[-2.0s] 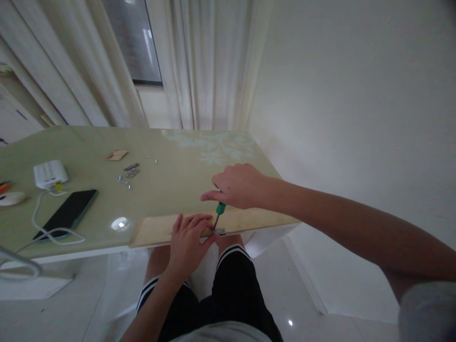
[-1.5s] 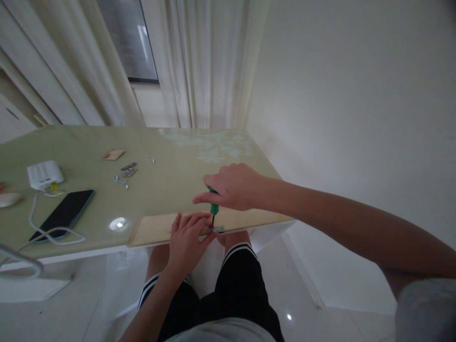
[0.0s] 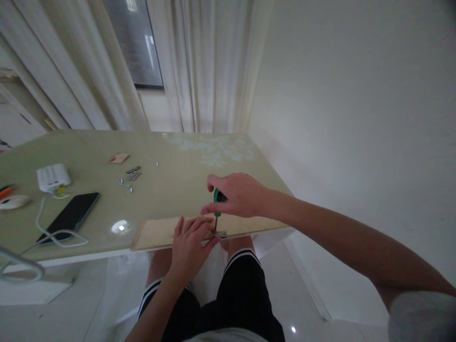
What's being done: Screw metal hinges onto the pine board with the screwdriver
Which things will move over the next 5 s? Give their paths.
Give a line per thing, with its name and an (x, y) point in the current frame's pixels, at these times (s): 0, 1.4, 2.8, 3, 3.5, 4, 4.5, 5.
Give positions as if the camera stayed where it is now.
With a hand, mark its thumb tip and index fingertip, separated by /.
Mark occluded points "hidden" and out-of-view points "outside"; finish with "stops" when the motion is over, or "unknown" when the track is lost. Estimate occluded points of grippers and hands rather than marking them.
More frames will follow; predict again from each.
right hand: (204, 207)/(212, 193) (207, 206)/(221, 200) (204, 198)/(216, 194) (211, 205)/(203, 204) (207, 202)/(204, 195) (208, 199)/(211, 197) (200, 197)/(217, 190) (202, 198)/(214, 188)

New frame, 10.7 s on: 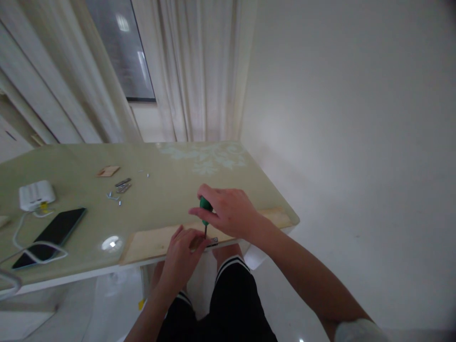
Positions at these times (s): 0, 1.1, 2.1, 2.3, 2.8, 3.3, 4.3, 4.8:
green-handled screwdriver: (205, 219) (204, 218) (203, 217) (205, 215) (202, 213) (227, 185) (254, 244) (237, 225)
small silver screw: hidden hidden hidden (205, 238) (204, 236) (169, 202) (168, 193) (168, 193)
left hand: (208, 238)/(205, 240) (207, 238)/(206, 239) (208, 237)/(204, 240) (206, 240)/(206, 241) (205, 237)/(204, 240) (170, 204)/(170, 205) (191, 218)/(191, 215) (209, 243)/(211, 242)
right hand: (195, 210)/(198, 201) (194, 207)/(198, 202) (192, 207)/(196, 201) (196, 205)/(194, 200) (194, 201)/(193, 197) (241, 173)/(244, 181) (267, 250)/(268, 245) (239, 210)/(244, 216)

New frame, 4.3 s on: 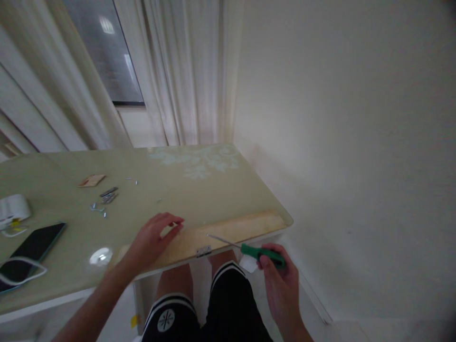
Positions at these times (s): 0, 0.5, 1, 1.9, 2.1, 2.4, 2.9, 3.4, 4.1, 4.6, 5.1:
green-handled screwdriver: (248, 250) (228, 232) (227, 229) (211, 232) (213, 227) (208, 232) (210, 226) (211, 226) (212, 226) (206, 232) (206, 229)
left hand: (181, 226)/(182, 224) (202, 252)/(204, 251) (202, 253)/(204, 252) (204, 252)/(205, 251) (203, 251)/(206, 248) (203, 251)/(206, 249) (203, 251)/(205, 249) (201, 249)/(204, 250) (203, 251)/(205, 249) (203, 252)/(203, 252) (200, 250)/(202, 253)
right hand: (261, 256)/(262, 250) (230, 216)/(236, 221) (229, 214)/(235, 220) (203, 231)/(211, 224) (200, 219)/(221, 219) (201, 232)/(216, 223) (200, 236)/(218, 218) (202, 248)/(207, 238) (196, 224)/(217, 220) (193, 228)/(210, 220) (186, 246)/(198, 237)

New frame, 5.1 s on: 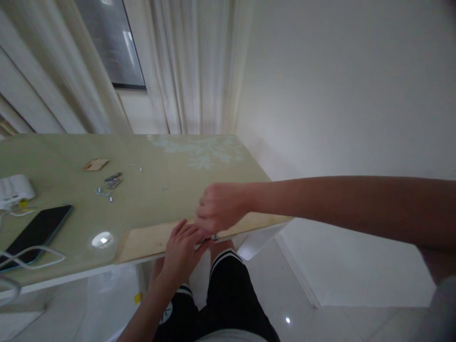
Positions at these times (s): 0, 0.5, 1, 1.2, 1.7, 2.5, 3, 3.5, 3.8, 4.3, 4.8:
green-handled screwdriver: (217, 217) (219, 214) (223, 202) (223, 212) (222, 212) (215, 197) (217, 213) (214, 213) (231, 206) (219, 209) (221, 208)
right hand: (199, 232)/(209, 224) (201, 201)/(212, 216) (202, 191)/(215, 206) (206, 207)/(217, 211) (208, 213)/(213, 213) (203, 186)/(207, 191) (198, 204)/(205, 210) (197, 221)/(206, 221) (215, 192)/(219, 203) (205, 192)/(211, 199) (206, 190)/(214, 198)

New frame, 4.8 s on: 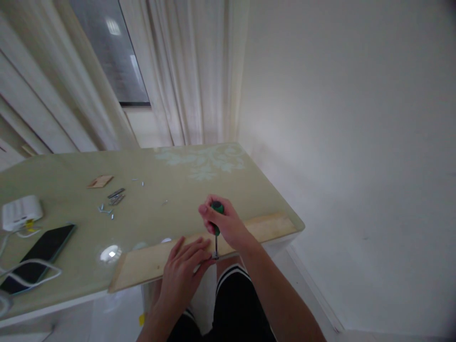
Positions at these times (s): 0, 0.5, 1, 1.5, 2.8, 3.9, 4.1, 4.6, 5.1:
green-handled screwdriver: (217, 227) (205, 231) (223, 231) (215, 232) (215, 232) (219, 231) (226, 224) (209, 227) (216, 230)
left hand: (210, 259)/(211, 258) (209, 257)/(211, 258) (209, 257)/(211, 258) (210, 257)/(211, 256) (210, 258)/(210, 256) (215, 253)/(215, 252) (216, 254)/(217, 251) (215, 252)/(215, 255) (215, 253)/(217, 249)
right hand: (199, 209)/(209, 216) (181, 234)/(194, 235) (205, 226)/(215, 224) (197, 232)/(205, 236) (192, 232)/(206, 235) (199, 233)/(208, 238) (217, 196)/(223, 212) (186, 221)/(199, 225) (198, 212)/(208, 223)

